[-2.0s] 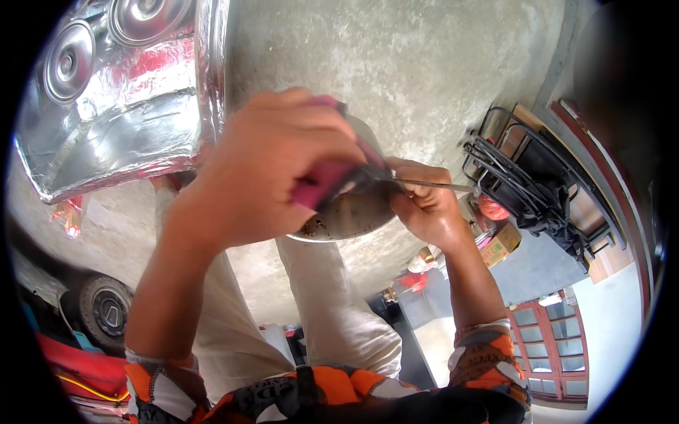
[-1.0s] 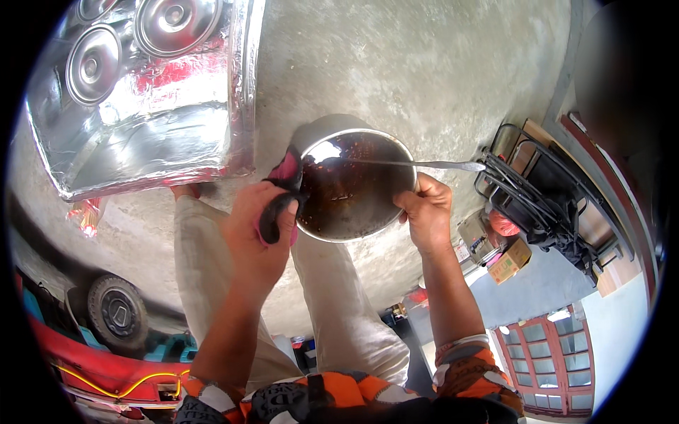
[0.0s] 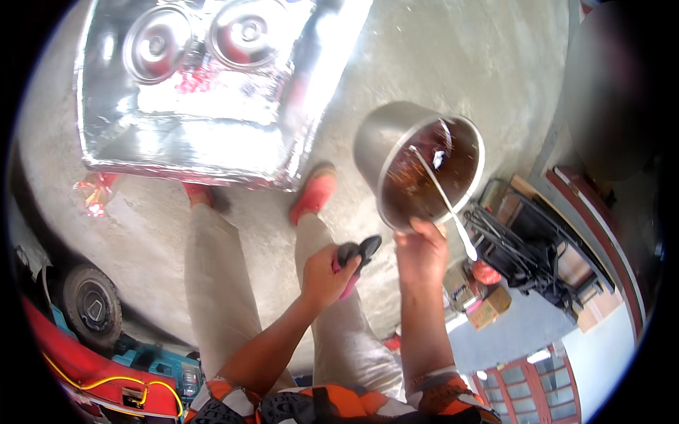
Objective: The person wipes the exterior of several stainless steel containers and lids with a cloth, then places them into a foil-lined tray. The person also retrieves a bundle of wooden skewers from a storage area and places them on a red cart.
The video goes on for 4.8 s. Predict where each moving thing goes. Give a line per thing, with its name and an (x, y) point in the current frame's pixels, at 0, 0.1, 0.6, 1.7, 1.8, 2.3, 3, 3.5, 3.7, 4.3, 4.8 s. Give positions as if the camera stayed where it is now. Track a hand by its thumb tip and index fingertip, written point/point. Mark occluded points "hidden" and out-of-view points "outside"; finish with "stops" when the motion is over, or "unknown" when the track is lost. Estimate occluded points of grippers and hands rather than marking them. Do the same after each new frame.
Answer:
steel pot of chili sauce: (422, 167) (429, 163) (202, 117) (217, 98) (217, 97) (211, 109) stops
long metal ladle: (446, 201) (459, 197) (295, 110) (259, 90) (260, 90) (248, 113) (257, 133) stops
pink and black cloth: (353, 262) (337, 263) (311, 253) (285, 259) (285, 259) (289, 256) (285, 248) (279, 242) stops
round steel lid: (250, 32) (250, 32) (250, 32) (250, 32) (250, 32) (250, 32) (250, 32) (253, 27) (262, 20) (203, 93) (204, 97)
left hand: (357, 259)/(346, 255) (342, 261)/(332, 256) (315, 259)/(308, 256) (297, 255)/(289, 245) (297, 255)/(289, 245) (298, 251)/(294, 243) (290, 242)/(287, 237) (284, 236)/(282, 231) stops
right hand: (417, 223)/(422, 203) (426, 228)/(434, 201) (260, 153)/(256, 140) (250, 115)/(251, 112) (249, 115)/(252, 112) (256, 118)/(263, 119) (262, 71)/(270, 64) (253, 35)/(258, 23) (261, 30)/(265, 19) (207, 103)/(204, 91) (205, 108)/(202, 95)

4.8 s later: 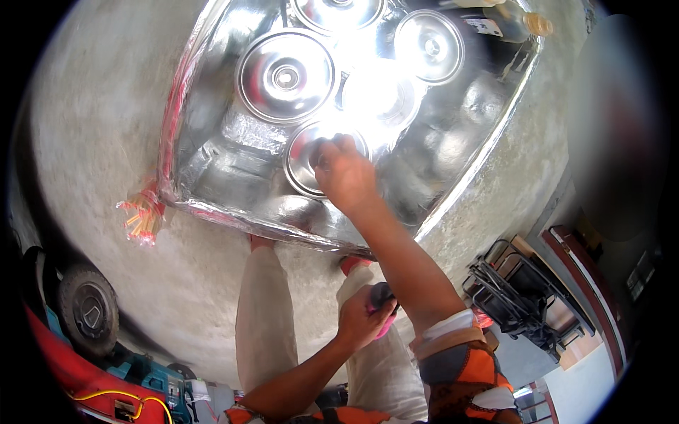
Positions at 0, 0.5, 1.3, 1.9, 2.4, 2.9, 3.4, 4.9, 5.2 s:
pink and black cloth: (383, 304) (384, 304) (397, 312) (393, 298) stops
left hand: (394, 301)/(387, 295) (393, 298)/(390, 293) (408, 306)/(405, 307) (404, 292)/(402, 297) (407, 289)/(404, 291) (404, 289)/(401, 286) (403, 287)/(402, 283) stops
right hand: (324, 168)/(324, 153) (406, 291)/(415, 265) (454, 234)/(457, 214) (459, 76)/(441, 84) (441, 75)/(432, 77) (446, 76)/(445, 75) (449, 77)/(436, 74) (413, 101)/(418, 95) (401, 113)/(406, 103)

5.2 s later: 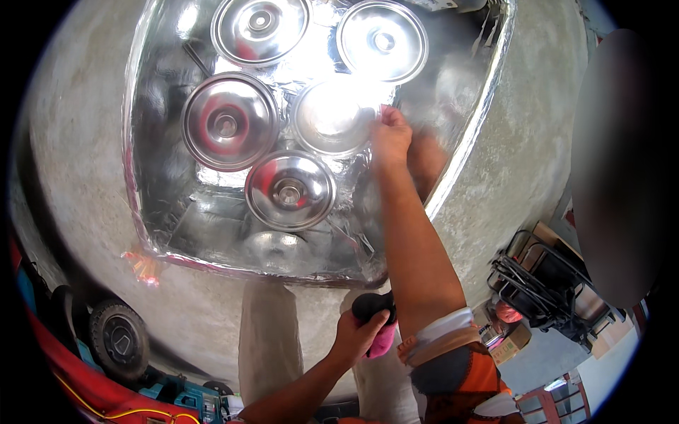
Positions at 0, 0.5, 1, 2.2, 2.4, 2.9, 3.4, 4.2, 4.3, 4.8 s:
pink and black cloth: (377, 321) (375, 322) (369, 323) (372, 318) (373, 320) (372, 320) (364, 326) (385, 410) (381, 417) outside
empty steel pot: (335, 116) (340, 116) (321, 101) (320, 103) (322, 101) (324, 99) (318, 102) stops
left hand: (387, 312)/(388, 310) (388, 313)/(389, 313) (384, 313)/(385, 312) (386, 306)/(384, 313) (385, 308)/(384, 311) (381, 311)/(383, 305) (368, 312)/(371, 305) (376, 417)/(381, 408) outside/(374, 415) outside
right hand: (372, 122)/(376, 110) (376, 128)/(384, 112) (359, 117)/(363, 107) (361, 103)/(364, 99) (360, 102)/(365, 97) (360, 117)/(372, 105) (363, 294)/(367, 258) (404, 404)/(400, 397) (406, 409)/(400, 401) outside/(321, 423)

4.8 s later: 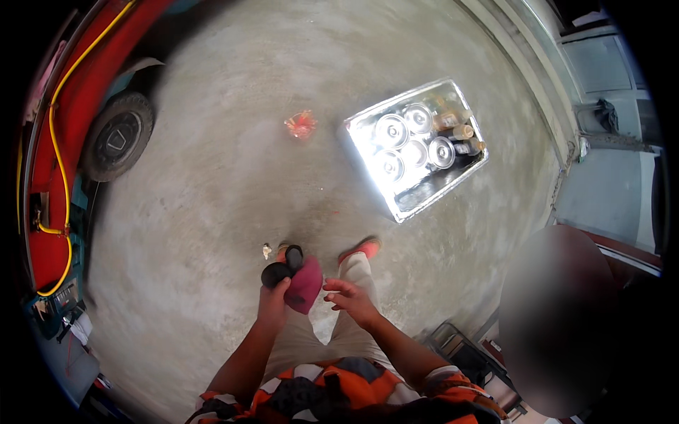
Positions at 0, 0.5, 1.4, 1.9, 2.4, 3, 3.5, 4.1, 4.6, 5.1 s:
pink and black cloth: (296, 279) (254, 258) (254, 197) (185, 141) (102, 117) (95, 57) (77, 21) (96, 1) (93, 6) (93, 6)
clear jar of red-wrapped wooden skewers: (300, 125) (300, 125) (320, 120) (275, 43) outside outside outside hidden hidden hidden
left hand: (285, 279)/(287, 271) (245, 262)/(246, 257) (240, 202)/(239, 197) (171, 143)/(171, 135) (93, 120)/(92, 116) (84, 63)/(86, 56) unknown
right hand: (332, 295)/(329, 282) (319, 159)/(320, 165) (348, 135)/(346, 126) (319, 46)/(329, 27) outside unknown

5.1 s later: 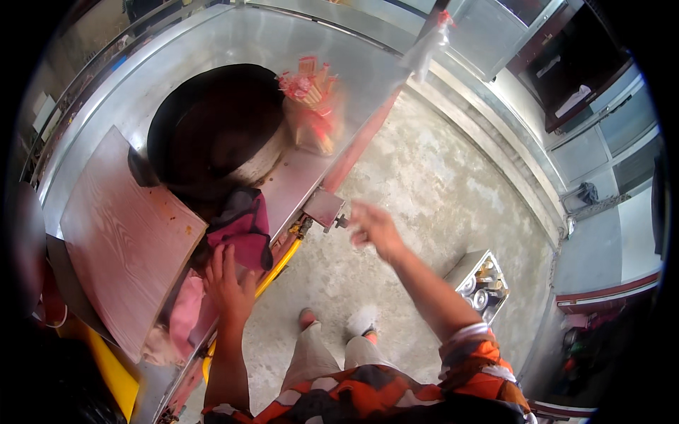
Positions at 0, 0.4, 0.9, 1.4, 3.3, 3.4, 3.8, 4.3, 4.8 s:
clear jar of red-wrapped wooden skewers: (312, 108) (312, 108) (312, 108) (312, 108) (331, 85) (333, 85) (321, 84) (318, 88) (323, 83)
left hand: (248, 274)/(233, 249) (327, 327)/(323, 308) (337, 238)/(332, 226) (294, 109)/(298, 81) (344, 20)/(339, 30) (342, 21)/(338, 31) (332, 26)/(329, 33) (319, 30)/(320, 36) (331, 54)/(328, 50)
right hand: (356, 214)/(355, 204) (384, 372)/(379, 363) (430, 385)/(423, 381) (414, 371)/(410, 369) (391, 375)/(389, 369) stops

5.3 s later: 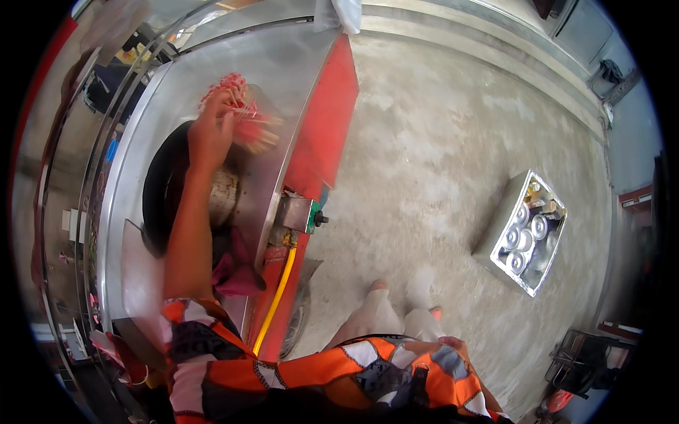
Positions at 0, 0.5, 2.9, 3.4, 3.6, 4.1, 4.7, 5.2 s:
clear jar of red-wrapped wooden skewers: (243, 114) (239, 115) hidden (277, 122) (277, 122) (277, 122) (277, 122) hidden
left hand: (229, 112)/(227, 98) (239, 126)/(228, 116) (561, 298)/(554, 293) (573, 320)/(568, 324) (595, 326)/(592, 325) (550, 344)/(546, 342) (593, 344)/(596, 332) (602, 324)/(600, 322)
right hand: (440, 346)/(439, 344) (442, 355)/(438, 353) (584, 290)/(581, 289) (576, 324)/(570, 326) (570, 340)/(563, 336) (586, 350)/(577, 344) (582, 330)/(571, 328) (613, 330)/(610, 328)

